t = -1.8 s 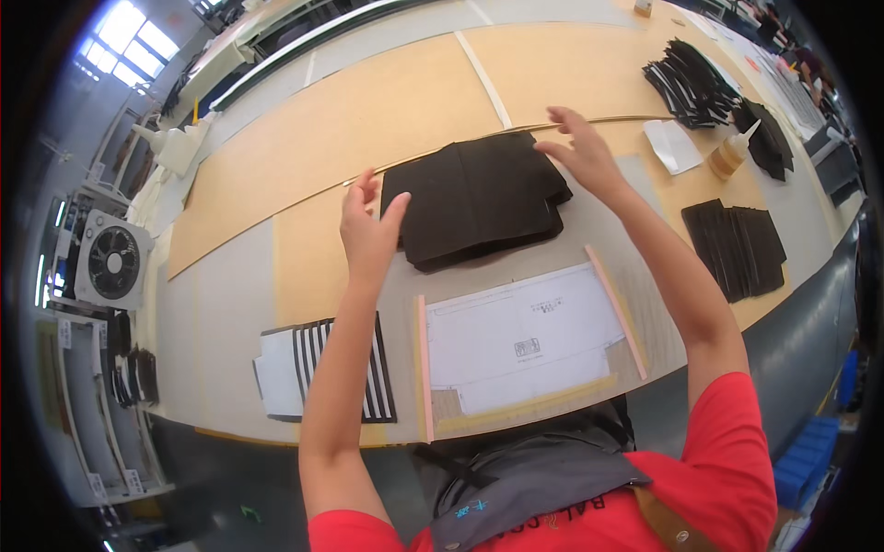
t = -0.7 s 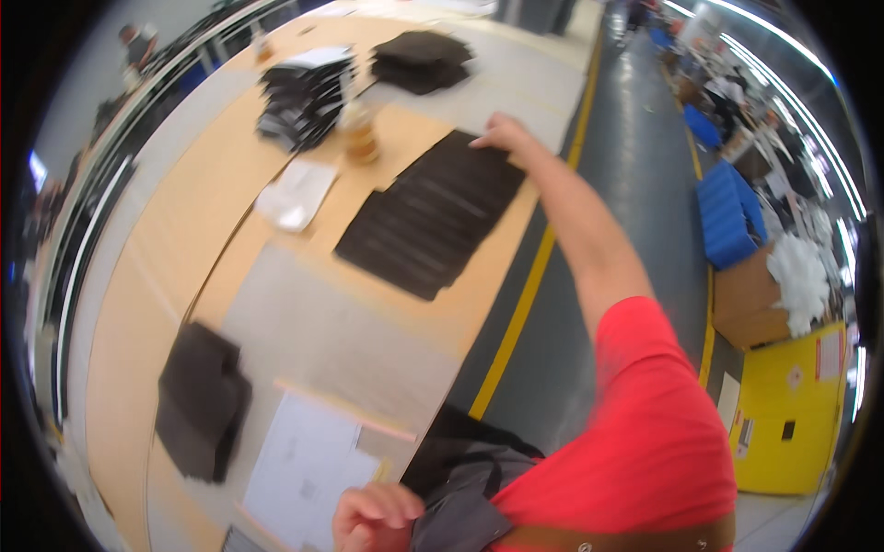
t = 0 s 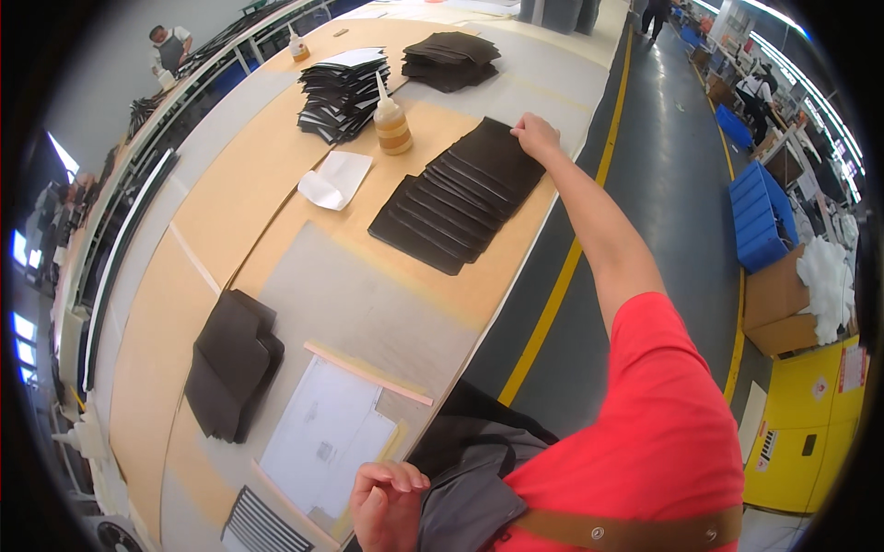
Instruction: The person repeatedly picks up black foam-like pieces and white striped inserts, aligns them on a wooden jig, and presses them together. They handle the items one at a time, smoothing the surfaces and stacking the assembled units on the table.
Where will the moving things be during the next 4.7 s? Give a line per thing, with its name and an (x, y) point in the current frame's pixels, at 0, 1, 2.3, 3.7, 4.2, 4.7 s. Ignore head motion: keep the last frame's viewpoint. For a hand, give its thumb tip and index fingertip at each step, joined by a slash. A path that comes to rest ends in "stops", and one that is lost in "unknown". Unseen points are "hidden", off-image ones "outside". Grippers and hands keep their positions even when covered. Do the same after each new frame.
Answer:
black notched foam panel: (499, 155) (349, 423) (342, 414) (342, 419) (344, 418) (335, 430)
left hand: (370, 493)/(382, 475) (321, 462)/(294, 442) (353, 416)/(346, 392) (356, 396)/(342, 369) (367, 396)/(341, 368) (325, 428)/(288, 409)
right hand: (510, 129)/(518, 127) (357, 382)/(334, 358) (418, 375)/(400, 361) (414, 412)/(393, 395) (514, 540)/(475, 547) outside

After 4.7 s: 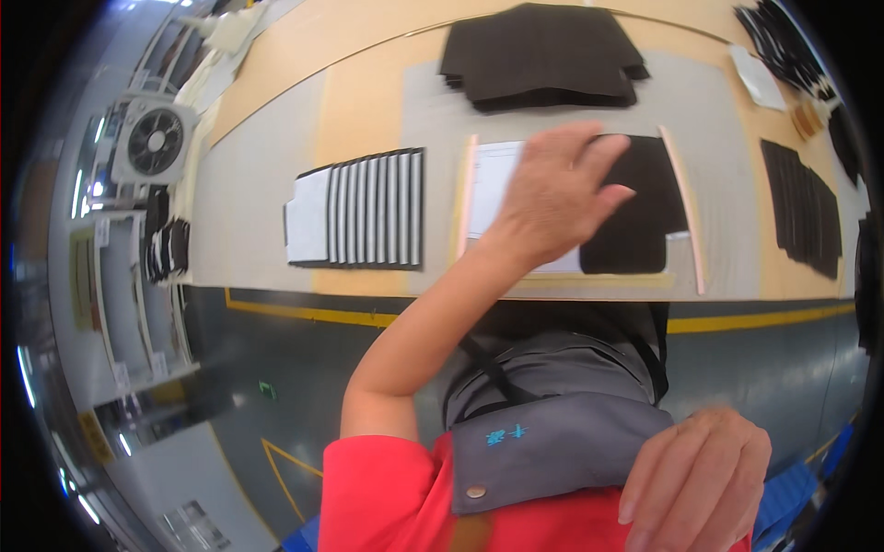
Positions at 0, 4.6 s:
black foam panel with white backing: (308, 217) (283, 222)
left hand: (619, 194)/(618, 142) (267, 242)/(262, 234)

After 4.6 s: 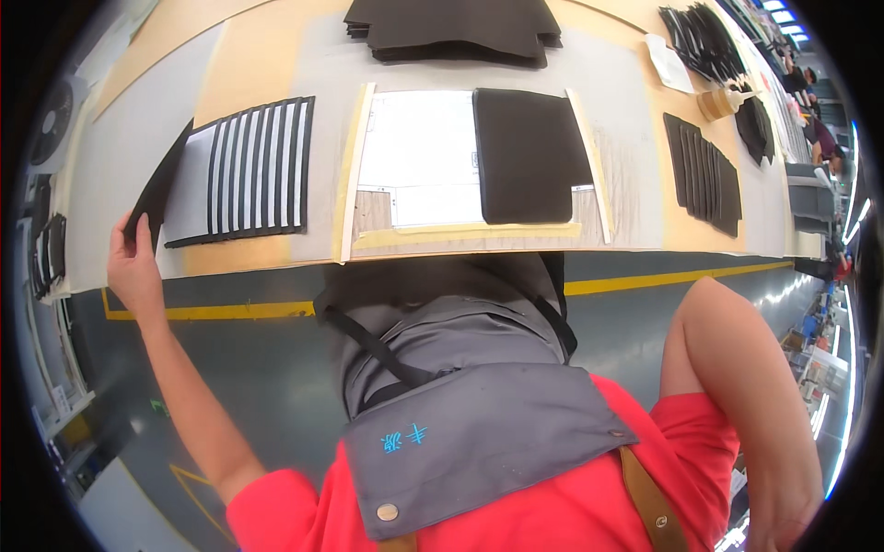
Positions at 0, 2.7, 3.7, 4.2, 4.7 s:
black foam panel with white backing: (157, 190) (160, 193) (159, 191) (161, 187) (130, 154)
left hand: (140, 216)/(135, 208) (144, 220)/(137, 213) (139, 215)/(135, 205) (140, 210)/(137, 201) (91, 173)/(86, 164)

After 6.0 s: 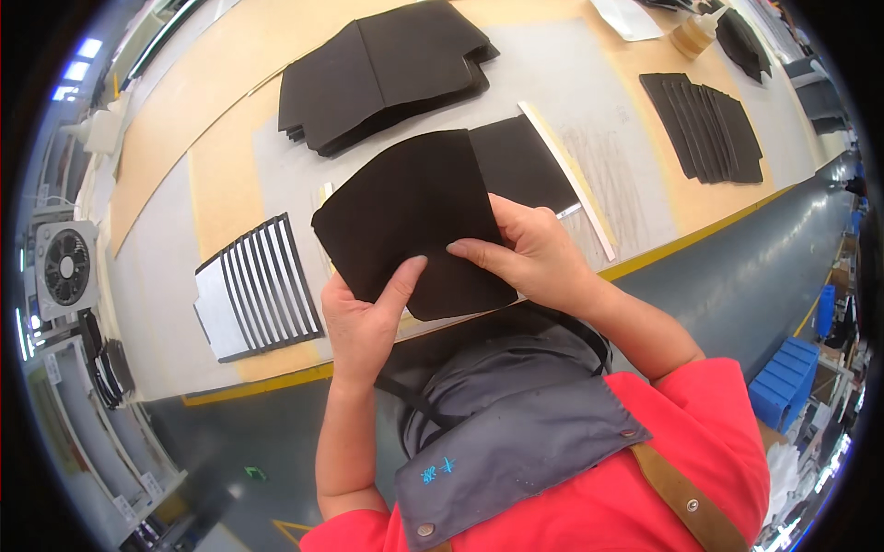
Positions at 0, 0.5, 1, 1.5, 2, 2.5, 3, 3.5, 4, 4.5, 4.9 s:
black foam panel with white backing: (414, 224) (351, 231) (367, 227) (387, 228) (390, 230) stops
left hand: (415, 261)/(403, 237) (344, 261)/(329, 236) (358, 252)/(347, 232) (379, 252)/(371, 234) (383, 252)/(376, 236) unknown
right hand: (459, 248)/(445, 211) (505, 305)/(484, 246) (504, 310)/(484, 253) stops

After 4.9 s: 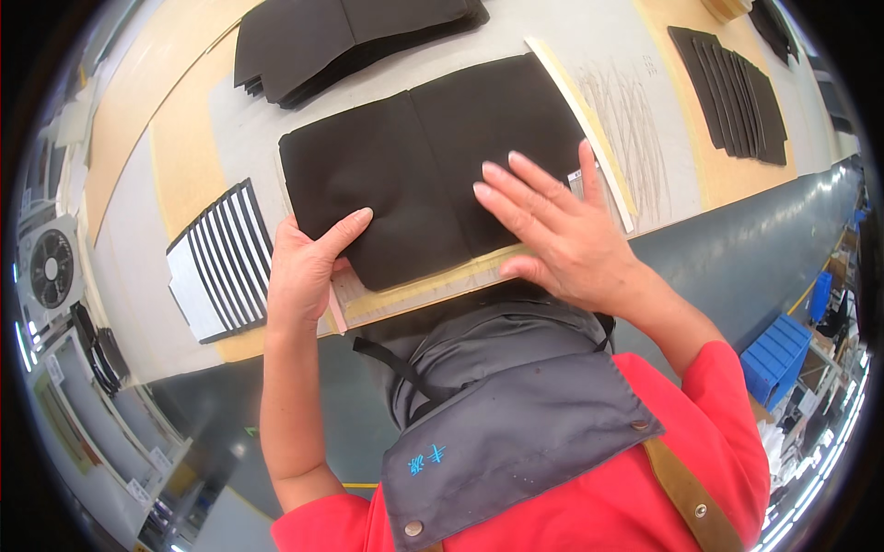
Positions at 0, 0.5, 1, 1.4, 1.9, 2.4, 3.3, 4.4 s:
black foam panel with white backing: (374, 188) (367, 189) (299, 210) (364, 190) (368, 188) stops
left hand: (366, 211)/(359, 196) (357, 214)/(351, 196) (283, 245)/(271, 216) (352, 222)/(343, 197) (356, 217)/(349, 195) (360, 216)/(349, 195) (364, 215)/(352, 193) (356, 221)/(351, 194)
right hand: (500, 267)/(481, 192) (480, 201)/(461, 138) stops

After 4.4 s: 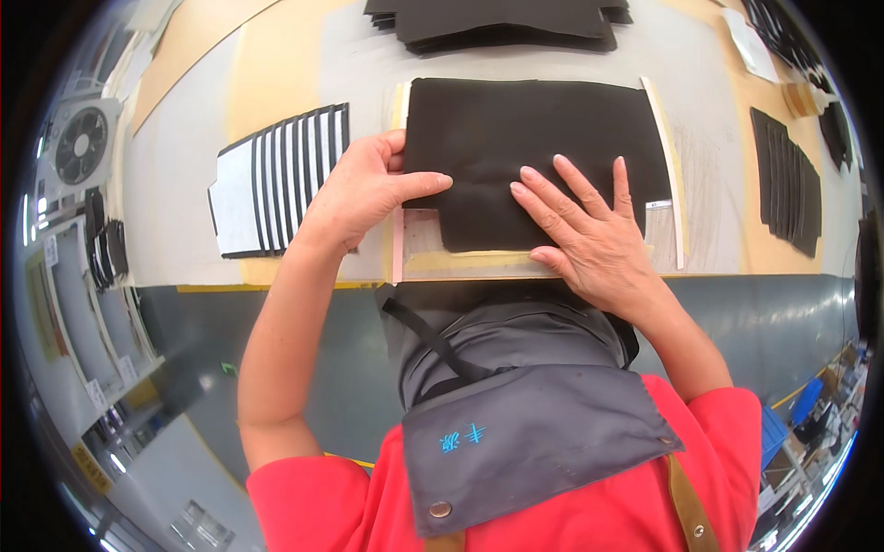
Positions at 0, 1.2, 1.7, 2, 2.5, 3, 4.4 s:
left hand: (446, 180)/(442, 156) (428, 168)/(408, 140) (493, 193)/(495, 149) (511, 182)/(508, 138) (515, 158)/(538, 121) (514, 147)/(541, 115) (514, 242)/(526, 226)

